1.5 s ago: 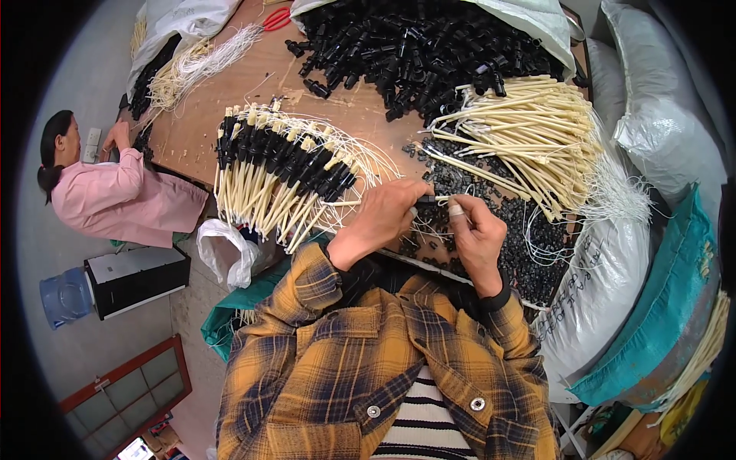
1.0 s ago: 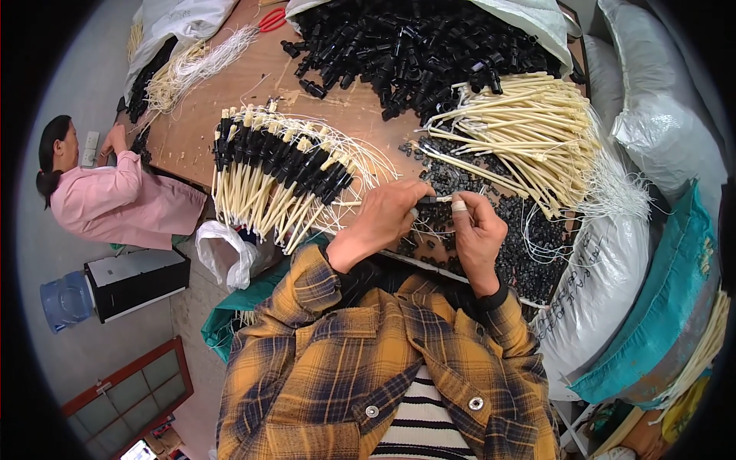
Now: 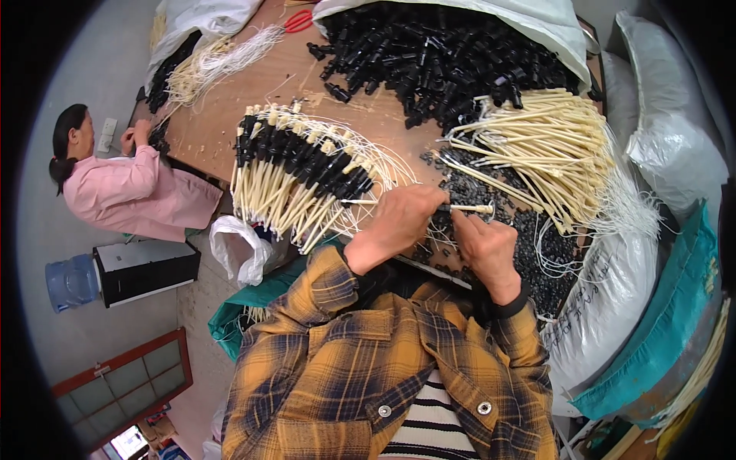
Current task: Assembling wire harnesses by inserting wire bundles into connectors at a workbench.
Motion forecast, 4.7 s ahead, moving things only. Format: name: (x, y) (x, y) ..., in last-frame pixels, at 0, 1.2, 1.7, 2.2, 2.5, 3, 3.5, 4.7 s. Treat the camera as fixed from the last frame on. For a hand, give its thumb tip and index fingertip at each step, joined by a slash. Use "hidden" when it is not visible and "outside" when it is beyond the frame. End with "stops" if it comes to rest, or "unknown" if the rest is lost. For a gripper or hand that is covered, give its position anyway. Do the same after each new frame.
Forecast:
cream sleeved wire bundle: (465, 208) (460, 194) (473, 211) (460, 208) (457, 210) (469, 220) (470, 227) (482, 223)
black plastic connector: (442, 208) (435, 199) (443, 213) (435, 209) (436, 210) (443, 215) (438, 231) (448, 213)
left hand: (424, 210)/(443, 199) (424, 204)/(436, 190) (424, 210)/(442, 201) (417, 213)/(441, 192) (418, 216)/(441, 196) (426, 222)/(452, 201) (437, 223)/(442, 220) (444, 215)/(452, 200)
right hand: (461, 225)/(454, 211) (465, 221)/(466, 219) (458, 222)/(457, 213) (461, 222)/(462, 214) (461, 218)/(463, 213) (453, 222)/(452, 213) (446, 229)/(441, 216) (460, 215)/(459, 206)

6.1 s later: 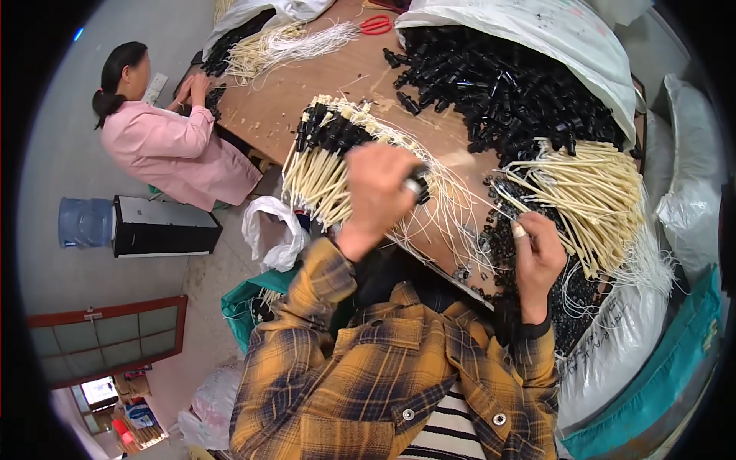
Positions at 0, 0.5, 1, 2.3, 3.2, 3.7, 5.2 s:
cream sleeved wire bundle: (517, 205) (521, 211) (522, 207) (493, 196) (500, 236) (508, 251) (524, 254)
black plastic connector: hidden hidden (475, 178) (469, 205) (482, 234) (485, 239) (493, 238)
left hand: (412, 173)/(416, 167) (475, 154)/(488, 148) (477, 187)/(484, 172) (471, 217)/(480, 202) (467, 231)/(490, 223) (481, 235)/(488, 233) (490, 238)/(502, 229)
right hand: (517, 227)/(519, 222) (552, 240)/(552, 234) (546, 244)/(548, 229) (482, 251)/(500, 246) (497, 245)/(498, 237) (492, 246)/(494, 235) (502, 242)/(506, 235)

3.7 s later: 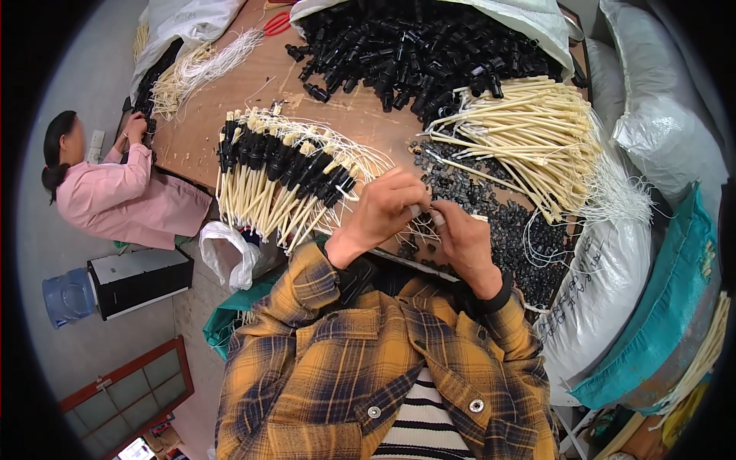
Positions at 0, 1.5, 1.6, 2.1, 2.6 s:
cream sleeved wire bundle: (457, 215) (476, 215) (476, 216) (459, 211) (421, 182)
black plastic connector: (423, 210) (433, 207) (433, 208) (431, 206) (391, 190)
left hand: (417, 207)/(422, 204) (430, 207)/(441, 195) (429, 206)/(439, 194) (415, 213)/(434, 189) (380, 190)/(390, 179)
right hand: (433, 215)/(433, 204) (444, 209)/(445, 200) (441, 211)/(444, 202) (456, 219)/(451, 201) (434, 202)/(439, 195)

